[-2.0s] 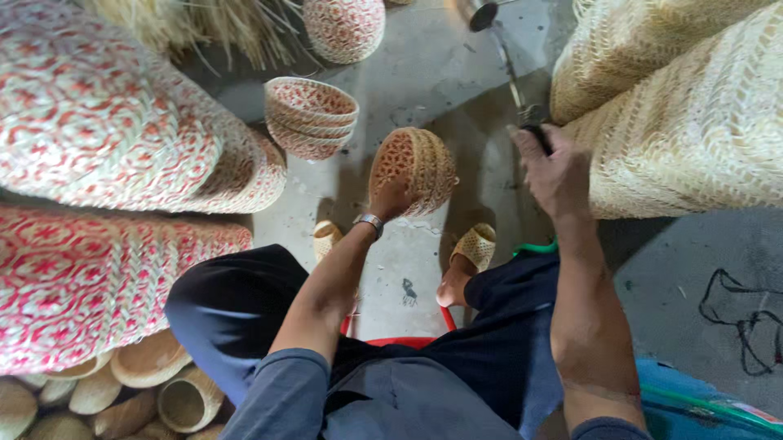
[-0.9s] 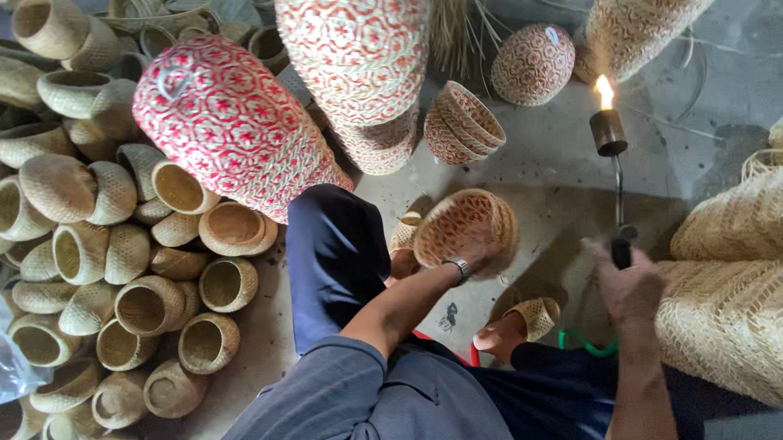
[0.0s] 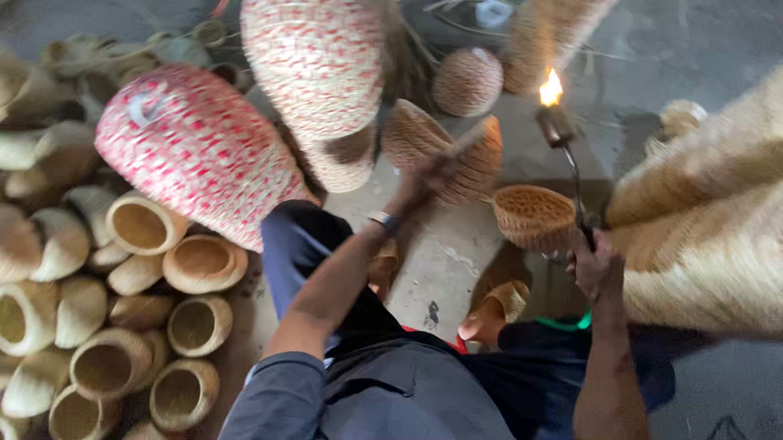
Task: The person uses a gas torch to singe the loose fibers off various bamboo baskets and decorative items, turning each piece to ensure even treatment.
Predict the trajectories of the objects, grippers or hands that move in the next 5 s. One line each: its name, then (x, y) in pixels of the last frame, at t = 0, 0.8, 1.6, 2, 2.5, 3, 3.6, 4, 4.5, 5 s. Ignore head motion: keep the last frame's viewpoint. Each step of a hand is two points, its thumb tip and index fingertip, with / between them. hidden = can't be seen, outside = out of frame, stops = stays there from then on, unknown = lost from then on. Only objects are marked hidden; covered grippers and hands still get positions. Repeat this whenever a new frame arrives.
gas torch: (573, 171) (568, 180) (568, 194) (543, 209) (576, 188) (545, 184) (577, 195) (574, 167) (591, 133) (564, 149)
red-patterned woven dome basket: (469, 161) (443, 120) (448, 106) (452, 103) (458, 114) (462, 135) (455, 116) (479, 138) (504, 166) (499, 225)
left hand: (438, 157)/(452, 157) (378, 104)/(387, 104) (388, 113)/(408, 104) (400, 112)/(408, 103) (406, 115)/(408, 132) (435, 138)/(445, 138) (400, 123)/(411, 116) (450, 149)/(456, 150) (500, 239)/(508, 228) (453, 193)/(446, 195)
right hand: (574, 231)/(571, 244) (615, 247)/(617, 269) (589, 251)/(589, 256) (576, 261)/(574, 253) (600, 247)/(601, 260) (576, 241)/(577, 244) (603, 245)/(608, 271) (612, 225)/(612, 242) (555, 201)/(575, 221) (564, 215)/(578, 224)

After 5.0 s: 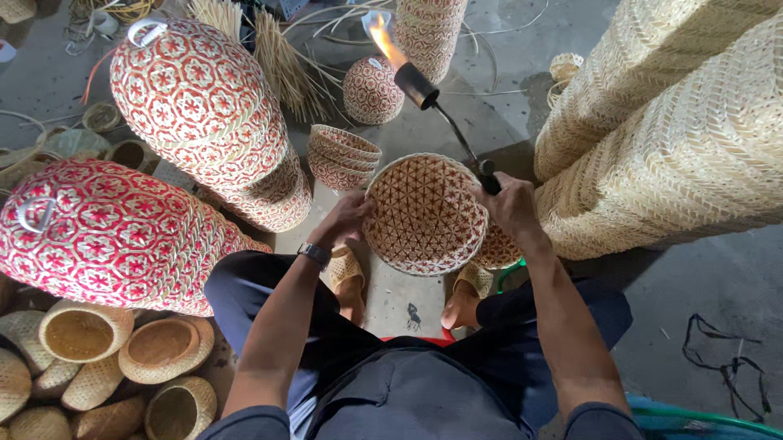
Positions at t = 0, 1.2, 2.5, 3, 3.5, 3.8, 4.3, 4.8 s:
gas torch: (453, 127) (411, 187) (450, 147) (470, 148) (473, 120) (481, 98) (446, 130) (425, 203)
red-patterned woven dome basket: (426, 214) (360, 125) (398, 136) (389, 141) (396, 147) (415, 162) (424, 220) (380, 141)
left hand: (375, 198)/(372, 202) (346, 184)/(317, 161) (357, 166)/(363, 160) (344, 166)/(344, 153) (374, 194)/(360, 176) (397, 213)/(386, 199) (380, 189)/(384, 192) (349, 178)/(342, 166)
right hand: (474, 185)/(491, 189) (446, 225)/(455, 221) (466, 199)/(475, 196) (491, 200)/(500, 196) (464, 184)/(484, 193) (470, 168)/(483, 168) (472, 187)/(487, 183) (465, 240)/(470, 237)

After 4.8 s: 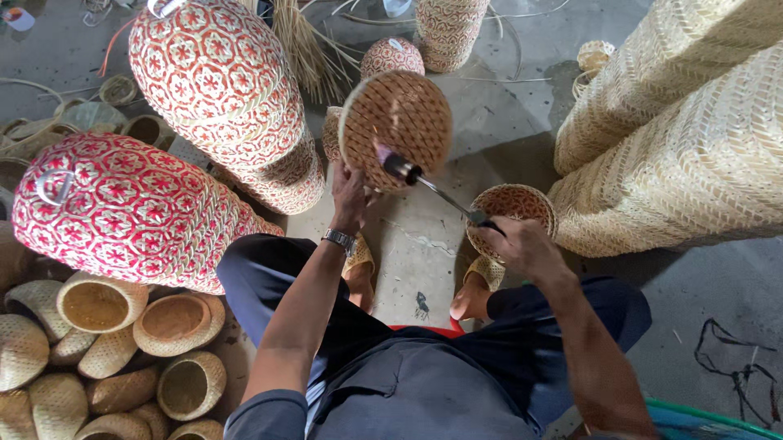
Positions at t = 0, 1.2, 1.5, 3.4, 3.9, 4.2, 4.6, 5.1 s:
gas torch: (440, 193) (560, 128) (547, 125) (508, 143) (521, 116) (536, 102) (530, 111) (522, 114)
red-patterned woven dome basket: (395, 128) outside (165, 19) (191, 66) (186, 57) (172, 56) stops
red-patterned woven dome basket: (511, 218) (511, 218) (511, 218) (511, 218) (511, 218) (511, 218) (486, 230) (477, 232)
left hand: (362, 165)/(356, 153) outside (151, 57)/(130, 0) (196, 36)/(150, 15) (245, 43)/(194, 10) (431, 200)/(414, 174) (457, 233)/(436, 219) (438, 234)/(438, 235)
right hand: (480, 231)/(485, 229) (560, 191)/(556, 217) (551, 189)/(547, 214) (522, 202)/(527, 216) (532, 173)/(536, 193) (542, 163)/(536, 168) (538, 168)/(537, 174) (534, 164)/(534, 164)

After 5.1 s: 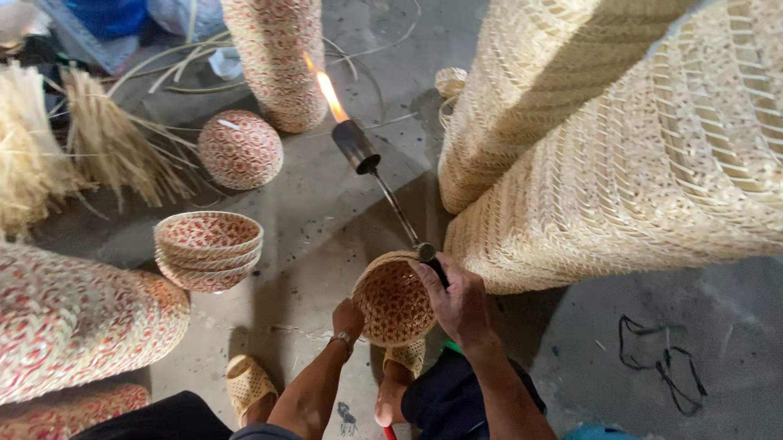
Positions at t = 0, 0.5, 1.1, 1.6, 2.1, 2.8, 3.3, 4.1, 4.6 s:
gas torch: (391, 202) (376, 224) (271, 300) (329, 246) (329, 190) (279, 361) (309, 333) (337, 221) (332, 228)
red-patterned woven dome basket: (395, 299) (298, 283) (212, 295) (174, 312) (266, 358) (143, 333) (97, 326) (238, 342) (270, 350)
left hand: (357, 302)/(357, 301) (287, 319)/(280, 305) (212, 327)/(188, 299) (212, 340)/(194, 313) (197, 384)/(182, 330) (158, 351)/(132, 325) (141, 347)/(104, 328) (196, 360)/(211, 327) (314, 401)/(315, 391)
right hand: (419, 266)/(422, 255) (417, 280)/(420, 266) (334, 351)/(340, 324) (352, 347)/(368, 339) (352, 287)/(383, 289) (341, 401)/(350, 379) (366, 396)/(370, 372) (350, 314)/(390, 279) (345, 315)/(377, 309)

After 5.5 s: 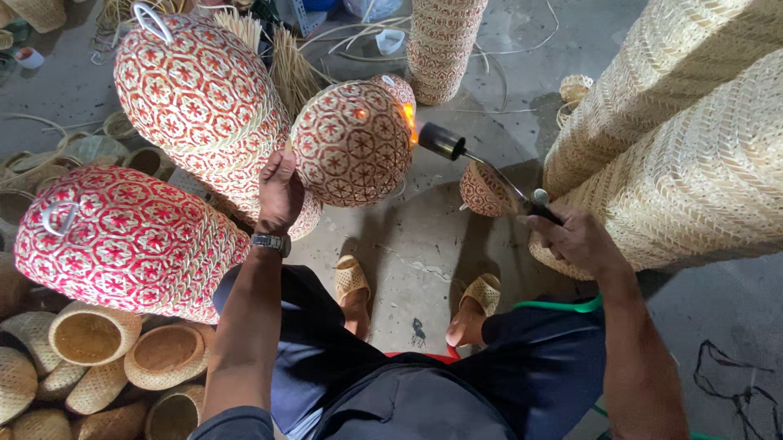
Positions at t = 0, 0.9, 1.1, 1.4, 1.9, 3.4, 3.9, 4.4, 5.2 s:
gas torch: (492, 171) (459, 203) (478, 175) (483, 179) (477, 184) (473, 178) (484, 149) (461, 141) (450, 134)
red-patterned woven dome basket: (352, 143) (348, 126) (348, 120) (345, 115) (356, 134) (363, 126) (396, 145) (390, 138) (426, 229)
left hand: (289, 154)/(295, 151) (307, 157)/(314, 139) (301, 153)/(311, 135) (282, 145)/(293, 129) (306, 134)/(318, 138) (324, 145)/(342, 136) (379, 167)/(384, 154) (401, 210)/(413, 196) (384, 201)/(385, 184)
right hand: (531, 219)/(543, 239) (504, 239)/(510, 245) (519, 229)/(521, 234) (531, 231)/(535, 241) (530, 229)/(536, 242) (515, 226)/(518, 231) (525, 205)/(527, 208) (496, 194)/(511, 193) (476, 195)/(492, 195)

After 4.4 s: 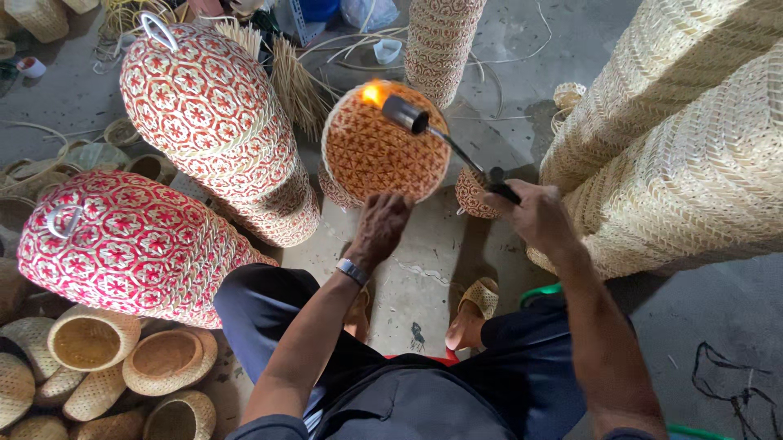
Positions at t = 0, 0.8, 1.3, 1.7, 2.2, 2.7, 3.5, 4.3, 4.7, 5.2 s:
gas torch: (455, 147) (445, 140) (416, 220) (442, 171) (559, 116) (530, 150) (509, 145) (509, 145) (515, 131) (516, 132)
red-patterned woven dome basket: (385, 144) (425, 231) (365, 157) (368, 158) (361, 15) (163, 27) hidden (181, 94) (165, 93) (165, 93)
left hand: (397, 215)/(409, 201) (381, 205)/(381, 189) (331, 202)/(328, 203) (336, 198)/(326, 186) (285, 81)/(238, 35) (98, 64)/(63, 6) unknown
right hand: (490, 198)/(504, 197) (471, 200)/(487, 200) (456, 257)/(462, 248) (473, 222)/(480, 214) (548, 196)/(545, 212) (529, 216)/(527, 231) (516, 211)/(516, 225) (513, 210)/(515, 226) (518, 191)/(518, 208) (516, 188)/(517, 203)

